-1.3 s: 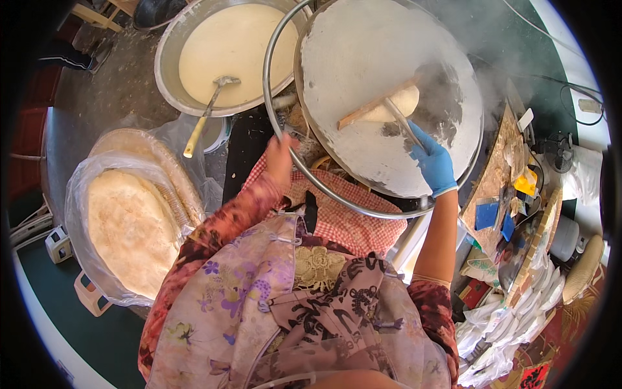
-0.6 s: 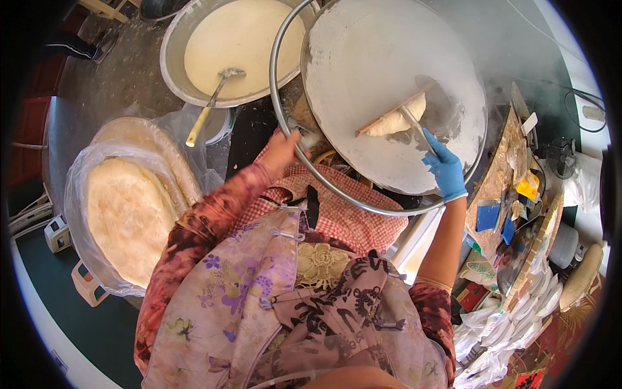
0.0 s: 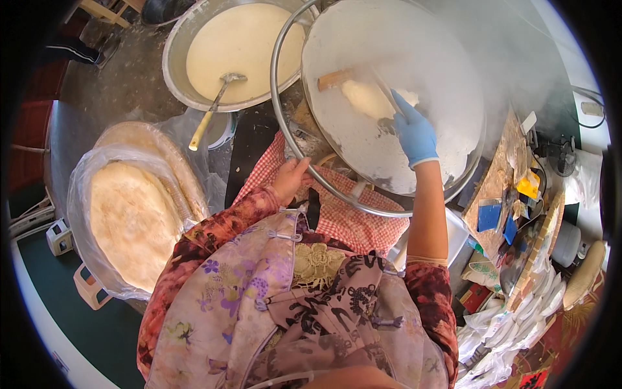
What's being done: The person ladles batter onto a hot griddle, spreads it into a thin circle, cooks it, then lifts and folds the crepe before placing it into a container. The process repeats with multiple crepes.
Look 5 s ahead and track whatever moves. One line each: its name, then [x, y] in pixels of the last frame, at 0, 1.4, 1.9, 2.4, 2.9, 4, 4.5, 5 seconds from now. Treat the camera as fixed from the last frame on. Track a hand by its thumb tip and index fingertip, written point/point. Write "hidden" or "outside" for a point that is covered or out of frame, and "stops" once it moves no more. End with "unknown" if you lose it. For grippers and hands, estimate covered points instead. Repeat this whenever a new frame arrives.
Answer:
T-shaped wooden spreader with metal handle: [377, 80] [409, 60] [392, 120] [421, 124] [255, 63] [455, 205] [434, 179] [397, 129]
round rotating griddle with metal ring: [389, 99] [388, 91] [390, 98] [390, 100] [389, 95] [403, 87] stops
large thin crepe: [392, 95] [392, 88] [397, 95] [394, 96] [392, 90] [408, 85] stops
left hand: [307, 159]/[313, 163] [296, 159]/[301, 163] [296, 149]/[299, 155] [294, 143]/[298, 145] [291, 136]/[295, 141] [312, 117]/[331, 129] [350, 177]/[352, 181] [373, 180]/[379, 172]
right hand: [400, 118]/[398, 100] [446, 87]/[443, 79] [383, 168]/[392, 151] [435, 169]/[435, 159] [293, 68]/[298, 65] [423, 250]/[430, 237] [417, 226]/[427, 210] [425, 196]/[431, 180]

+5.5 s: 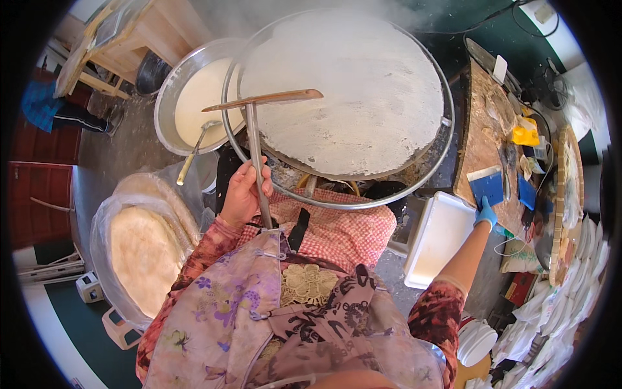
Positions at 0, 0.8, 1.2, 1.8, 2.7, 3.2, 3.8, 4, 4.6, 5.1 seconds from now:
T-shaped wooden spreader with metal handle: [252, 111] [229, 103] [234, 103] [265, 102] [357, 29] [262, 46] [217, 85] [218, 90] [259, 94] [452, 167]
wide blue scraper: [487, 187] [349, 106] [401, 116] [423, 141] [413, 57] [382, 86] [341, 80] [337, 106] [382, 144] [456, 240]
left hand: [251, 166]/[264, 156] [236, 153]/[259, 150] [237, 154]/[260, 151] [251, 136]/[275, 151] [338, 42]/[356, 59] [245, 98]/[272, 105] [215, 144]/[243, 142] [218, 146]/[246, 143] [246, 140]/[273, 149] [411, 200]/[414, 223]
right hand: [483, 195]/[481, 201] [361, 105]/[380, 102] [409, 115]/[428, 116] [437, 141]/[433, 141] [433, 81]/[440, 72] [411, 104]/[406, 99] [373, 98]/[353, 79] [374, 121]/[370, 120] [407, 155]/[409, 146] [426, 225]/[441, 220]

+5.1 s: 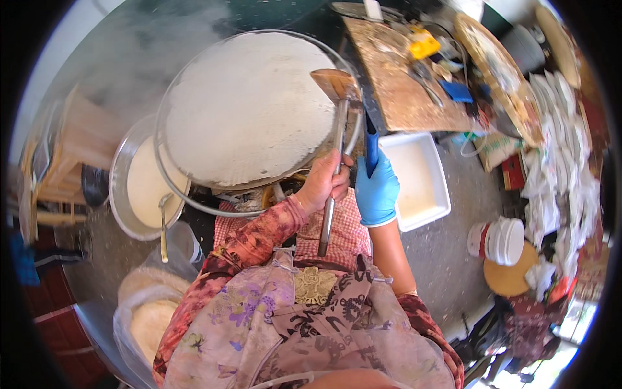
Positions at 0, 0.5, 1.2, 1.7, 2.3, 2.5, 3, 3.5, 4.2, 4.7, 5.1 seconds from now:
T-shaped wooden spreader with metal handle: [342, 105] [407, 145] [404, 182] [395, 192] stops
wide blue scraper: [371, 144] [417, 184] [411, 208] [432, 215] [318, 174] [263, 166] [334, 125] [342, 137] [213, 204] [180, 187] [173, 174]
round rotating griddle with metal ring: [255, 114] [255, 114] [255, 114] [255, 114] [255, 114] [239, 129] [242, 130] [242, 131] [238, 133] stops
large thin crepe: [251, 109] [251, 109] [251, 109] [251, 109] [251, 109] [236, 123] [239, 125] [239, 125] [229, 131] [227, 124] [231, 119]
left hand: [333, 149]/[351, 165] [374, 171]/[378, 189] [391, 199]/[388, 208] [379, 213]/[376, 218] [220, 233]/[227, 234] [182, 204]/[188, 203] [184, 198]/[190, 199] [221, 212]/[228, 212] [215, 221]/[219, 214] [206, 210]/[214, 212] [184, 197]/[192, 198]
right hand: [362, 161]/[372, 149] [420, 194]/[425, 192] [418, 204]/[420, 199] [439, 215]/[437, 213] [332, 176]/[326, 166] [269, 165]/[268, 161] [343, 137]/[342, 130] [353, 149]/[352, 141] [238, 204]/[222, 198] [199, 185]/[191, 180] [190, 173]/[185, 169]

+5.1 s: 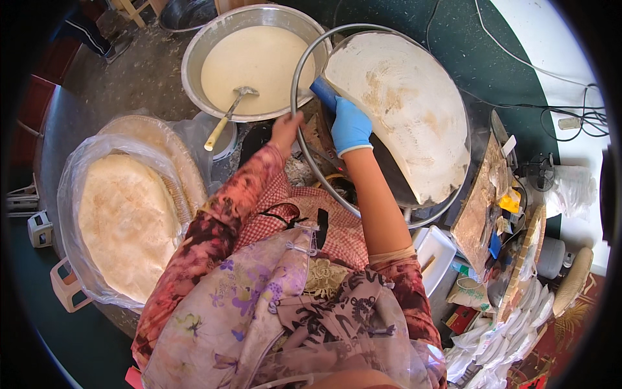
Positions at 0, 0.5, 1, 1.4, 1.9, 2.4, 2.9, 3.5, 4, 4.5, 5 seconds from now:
wide blue scraper: [325, 93] [329, 84] [332, 77] [346, 77] [365, 81] [372, 73] [402, 80] [397, 127] [389, 174] [435, 210] [453, 144]
large thin crepe: [401, 111] [409, 110] [410, 111] [412, 111] [420, 106] [424, 110] [439, 112] [419, 102] [399, 93] [375, 94] [184, 138]
left hand: [300, 114]/[303, 120] [312, 138]/[313, 144] [320, 156]/[319, 163] [333, 188]/[335, 193] [332, 188]/[336, 197] [343, 214]/[342, 223] [331, 205]/[333, 211] [323, 190]/[327, 181] [370, 139]/[376, 132] [422, 51]/[412, 45] [92, 204]/[92, 190]
right hand: [342, 112]/[338, 103] [345, 101]/[342, 92] [345, 92]/[344, 86] [359, 96]/[358, 91] [379, 99]/[376, 94] [386, 89]/[385, 86] [412, 93]/[412, 91] [412, 126]/[416, 117] [401, 202]/[406, 182] [432, 231]/[438, 225] [455, 171]/[462, 167]

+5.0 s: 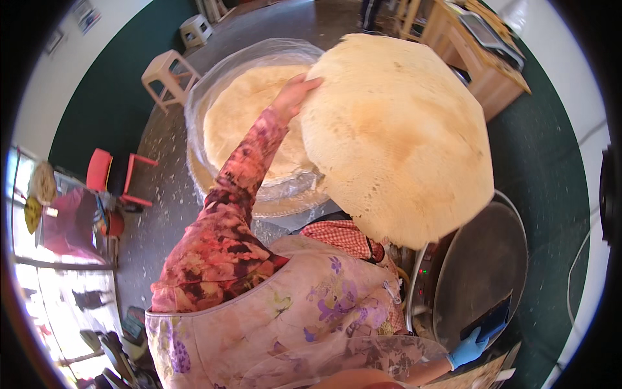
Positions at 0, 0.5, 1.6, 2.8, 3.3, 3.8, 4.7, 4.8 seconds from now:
wide blue scraper: [489, 320] [484, 267] [476, 288] [462, 201] [463, 385] outside stops
metal ladle with yellow handle: [430, 165] [430, 165] [430, 165] [426, 174] [412, 173] [420, 174] [427, 185] [425, 187]
large thin crepe: [397, 138] [269, 110] [290, 111] stops
left hand: [321, 79]/[325, 76] [210, 139]/[213, 138] [211, 138]/[195, 139] [382, 177]/[390, 162] [376, 170]/[380, 159] [386, 176]/[387, 168] [409, 192]/[405, 195] [409, 191]/[406, 195]
right hand: [481, 328]/[485, 332] [479, 284]/[486, 283] [468, 303]/[470, 309] [462, 227]/[462, 222] [462, 387]/outside outside outside outside

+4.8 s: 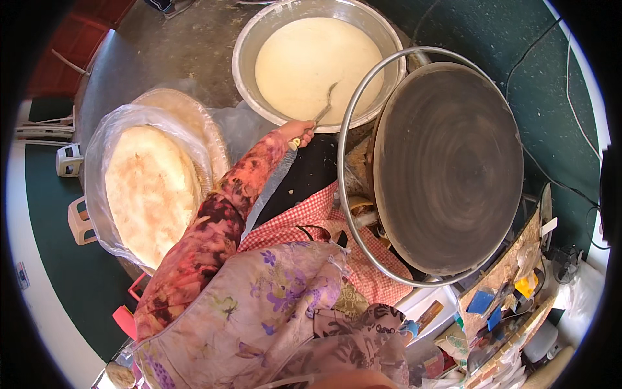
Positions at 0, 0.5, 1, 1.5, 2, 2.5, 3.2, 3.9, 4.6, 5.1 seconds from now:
T-shaped wooden spreader with metal handle: [427, 316] [434, 328] [444, 347] [494, 303] [522, 291] [488, 120] [445, 173] [437, 172] [436, 208] [438, 223]
metal ladle with yellow handle: [320, 115] [311, 112] [289, 97] [363, 92] [399, 127] [379, 94] [287, 107] [281, 116] stops
thick dough lump spread into a partial crepe: hidden [340, 82] [326, 64] [423, 43] [434, 90] [436, 103] [421, 144] [417, 157] [425, 148] [426, 151]
left hand: [313, 122]/[314, 128] [297, 118]/[307, 122] [276, 99]/[290, 106] [340, 92]/[355, 103] [359, 155]/[369, 138] [342, 116]/[364, 117] [292, 136]/[283, 118] [352, 180]/[350, 184] [344, 148]/[345, 153] [351, 174]/[350, 179]
right hand: [415, 321]/[406, 318] [413, 319]/[406, 315] [432, 303]/[430, 299] [455, 266]/[457, 261] [476, 256]/[482, 249] [470, 133]/[485, 117] [437, 201]/[449, 177] [429, 200]/[439, 175] [427, 232]/[437, 205] [430, 241]/[443, 213]

